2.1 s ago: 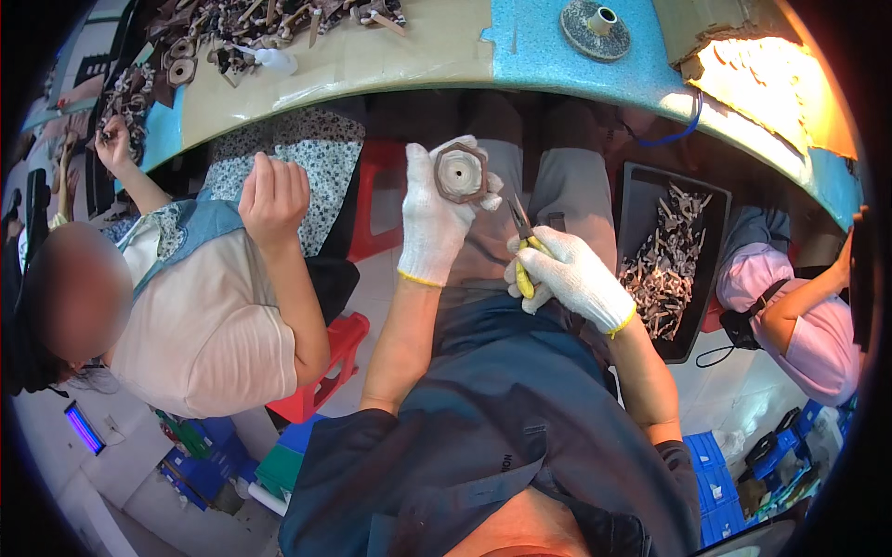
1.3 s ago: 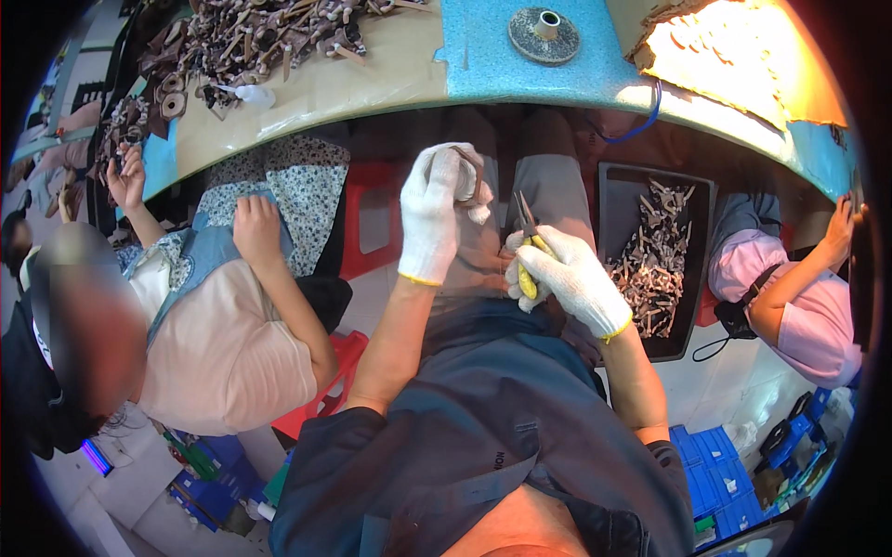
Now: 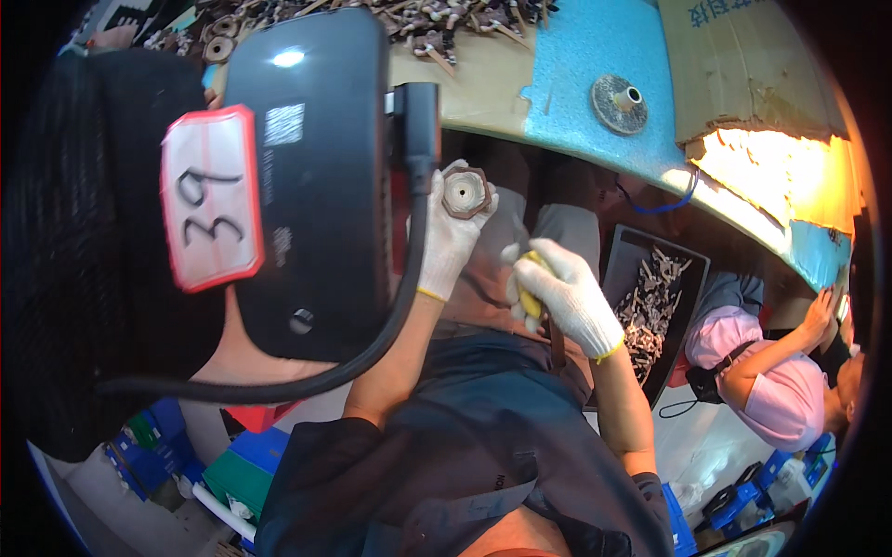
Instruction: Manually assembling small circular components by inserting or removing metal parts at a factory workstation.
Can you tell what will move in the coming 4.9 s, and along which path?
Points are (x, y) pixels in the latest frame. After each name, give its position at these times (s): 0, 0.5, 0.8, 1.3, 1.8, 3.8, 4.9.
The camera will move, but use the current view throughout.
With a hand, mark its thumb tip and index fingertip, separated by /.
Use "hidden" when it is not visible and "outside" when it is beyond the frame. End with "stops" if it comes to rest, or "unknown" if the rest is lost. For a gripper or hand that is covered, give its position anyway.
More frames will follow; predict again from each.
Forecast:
brown polygonal cup with center hole: (464, 192) (462, 188) (466, 188) (435, 155) (388, 109) hidden (168, 118)
yellow-handled pliers: (531, 267) (531, 285) (538, 284) (536, 268) (533, 270) (526, 276) (507, 246)
left hand: (427, 171)/(460, 163) (427, 171)/(454, 161) (430, 170)/(458, 159) (512, 153)/(514, 123) (339, 104)/(366, 74) (271, 155)/(289, 115) (411, 137)/(418, 118)
right hand: (520, 260)/(509, 266) (531, 289)/(514, 290) (536, 288)/(521, 287) (533, 281)/(519, 282) (532, 267)/(520, 267) (523, 252)/(511, 253) (500, 252)/(492, 249)

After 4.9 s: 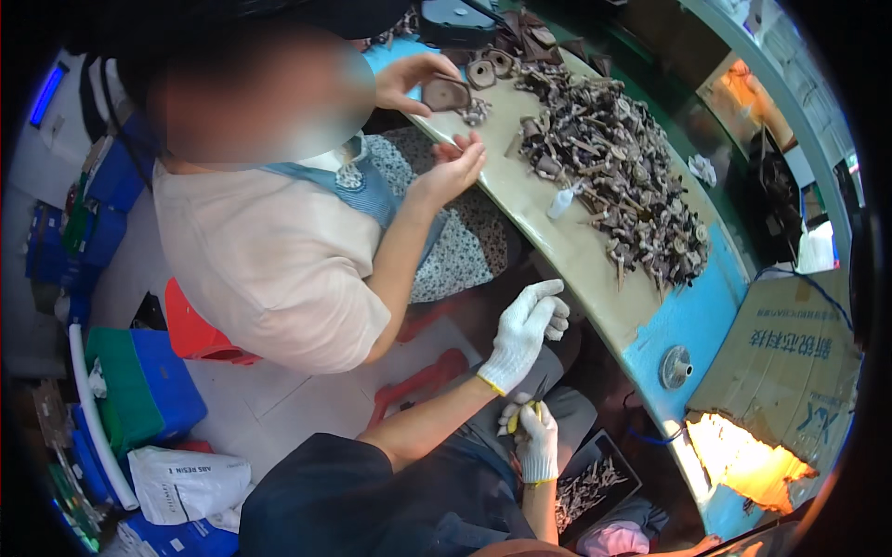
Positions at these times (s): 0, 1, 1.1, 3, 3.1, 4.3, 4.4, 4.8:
yellow-handled pliers: (532, 405) hidden hidden hidden hidden (546, 393) (552, 393) (540, 398)
left hand: (550, 298)/(559, 286) (562, 372)/(565, 363) (562, 373)/(565, 363) (558, 374)/(565, 365) (557, 374)/(564, 365) (558, 369)/(565, 361) (557, 364)/(566, 353) (465, 215)/(492, 202)
right hand: (527, 407)/(518, 399) (554, 389)/(550, 375) (554, 389)/(550, 375) (554, 392)/(552, 378) (554, 392)/(552, 378) (553, 394)/(551, 381) (552, 395)/(549, 382) (539, 396)/(531, 390)

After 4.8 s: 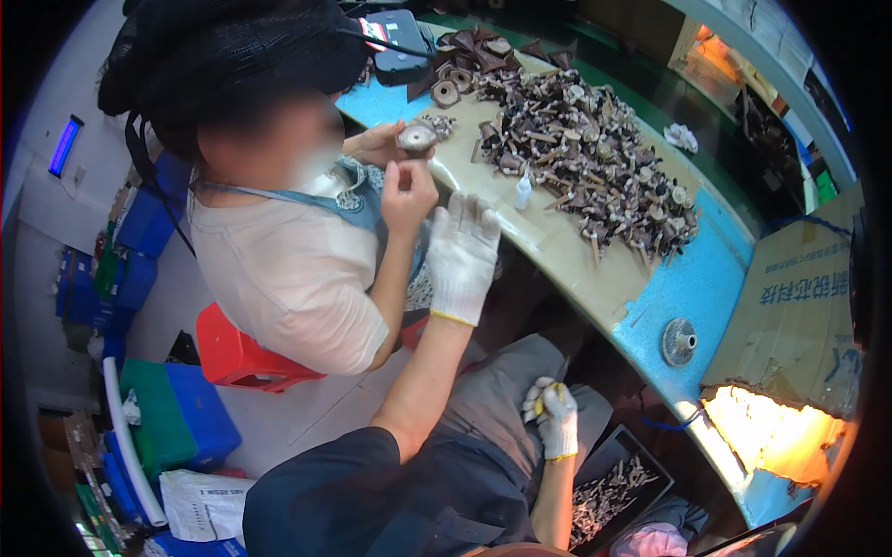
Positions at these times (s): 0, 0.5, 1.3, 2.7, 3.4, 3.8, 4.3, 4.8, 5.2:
brown polygonal cup with center hole: (417, 139) (417, 139) (548, 306) (614, 382) (600, 372) (601, 368) (597, 364) stops
yellow-handled pliers: (551, 390) (553, 383) (545, 344) (554, 379) (554, 371) (556, 368) stops
left hand: (443, 214)/(464, 198) (421, 208)/(485, 193) (522, 271)/(553, 279) (556, 316)/(572, 325) (554, 314)/(572, 319) (546, 299)/(571, 311) (543, 296)/(569, 306) stops
right hand: (549, 388)/(541, 383) (544, 384)/(535, 373) (542, 361)/(537, 375) (543, 387)/(549, 385) (545, 382)/(553, 384) (547, 379)/(559, 380) (547, 378)/(560, 379) (544, 377)/(556, 374) (544, 374)/(555, 371)

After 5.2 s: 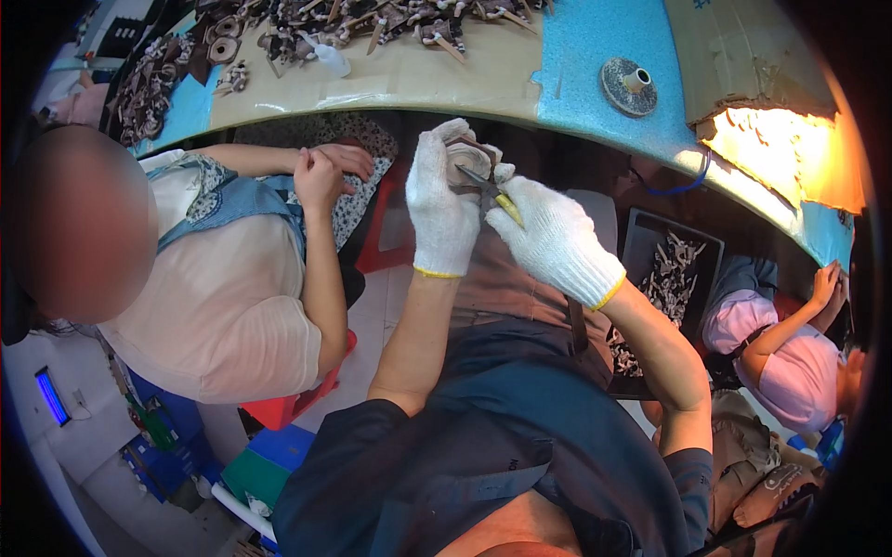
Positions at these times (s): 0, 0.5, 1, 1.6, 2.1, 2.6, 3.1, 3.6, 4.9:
brown polygonal cup with center hole: (470, 166) (463, 167) (459, 165) (415, 157) (459, 151) (450, 153) (447, 157) (445, 153) (456, 154)
yellow-handled pliers: (498, 196) (489, 196) (487, 197) (509, 215) (553, 210) (545, 213) (544, 219) (544, 218) (557, 227)
left hand: (417, 137)/(462, 129) (412, 135)/(456, 132) (412, 132)/(449, 129) (414, 142)/(411, 125) (432, 160)/(455, 115) (455, 204)/(456, 183) (449, 210)/(449, 199) (458, 210)/(456, 206) (452, 141)/(460, 122)
right hand: (493, 214)/(507, 202) (487, 212)/(499, 201) (483, 209)/(497, 199) (514, 232)/(520, 228) (538, 227)/(527, 212) (531, 227)/(521, 217) (532, 233)/(522, 223) (535, 236)/(526, 226) (543, 237)/(536, 229)

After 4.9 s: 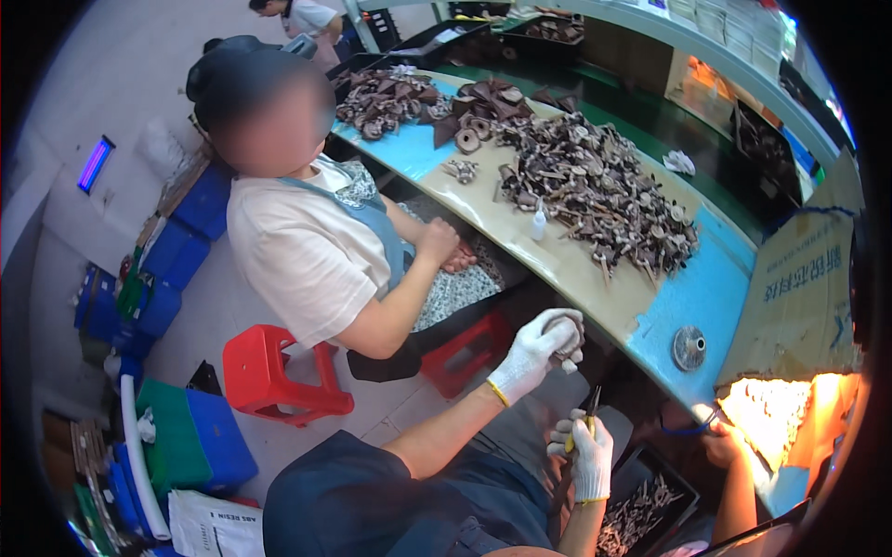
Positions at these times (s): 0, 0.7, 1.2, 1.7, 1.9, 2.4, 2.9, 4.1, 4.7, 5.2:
brown polygonal cup with center hole: (563, 334) (561, 331) (569, 326) (540, 329) (558, 295) (532, 288) (494, 278) (508, 292) (499, 289) (494, 285)
yellow-handled pliers: (588, 419) (585, 418) (586, 425) (582, 422) (580, 421) (578, 414) (540, 387) (528, 375) (527, 373) (552, 389)
left hand: (567, 325)/(577, 316) (548, 298)/(574, 318) (571, 320)/(582, 308) (553, 304)/(572, 281) (553, 293)/(563, 278) (501, 265)/(537, 268) (458, 267)/(488, 264) (473, 282)/(502, 275) (464, 281)/(490, 273) (460, 278)/(487, 271)
right hand: (575, 420)/(574, 414) (576, 418)/(570, 414) (579, 426)/(571, 420) (573, 420)/(568, 415) (569, 423)/(564, 419) (568, 416)/(563, 411) (537, 392)/(526, 387) (524, 376)/(512, 377) (529, 378)/(514, 382) (559, 384)/(540, 385)

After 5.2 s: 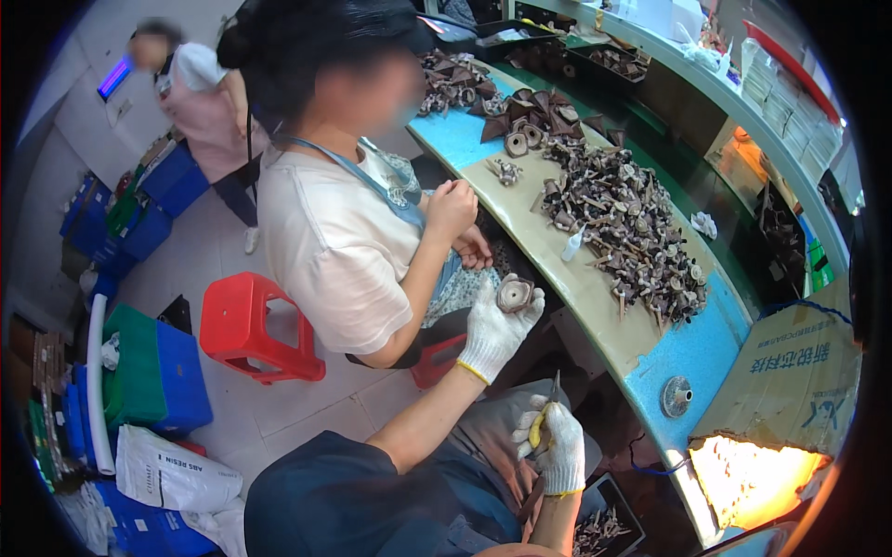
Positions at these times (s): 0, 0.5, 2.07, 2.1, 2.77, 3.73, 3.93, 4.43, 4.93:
brown polygonal cup with center hole: (514, 294) (521, 297) (531, 310) (531, 309) (527, 311) (519, 282) (528, 284) (538, 294) (552, 300)
yellow-handled pliers: (548, 408) (589, 392) (538, 337) (538, 336) (577, 386) hidden hidden (704, 329) (704, 329)
left hand: (483, 279)/(512, 279) (497, 281)/(520, 280) (505, 290)/(530, 286) (505, 290)/(530, 287) (530, 300)/(531, 292) (501, 268)/(524, 261) (505, 267)/(524, 257) (519, 282)/(537, 269) (551, 315)/(557, 278)
right hand: (556, 405)/(535, 402) (599, 389)/(583, 381) (533, 353)/(527, 346) (535, 357)/(528, 349) (570, 397)/(570, 378) (698, 322)/(701, 328) (713, 327)/(725, 330) (549, 303)/(563, 298) (565, 292)/(566, 291)

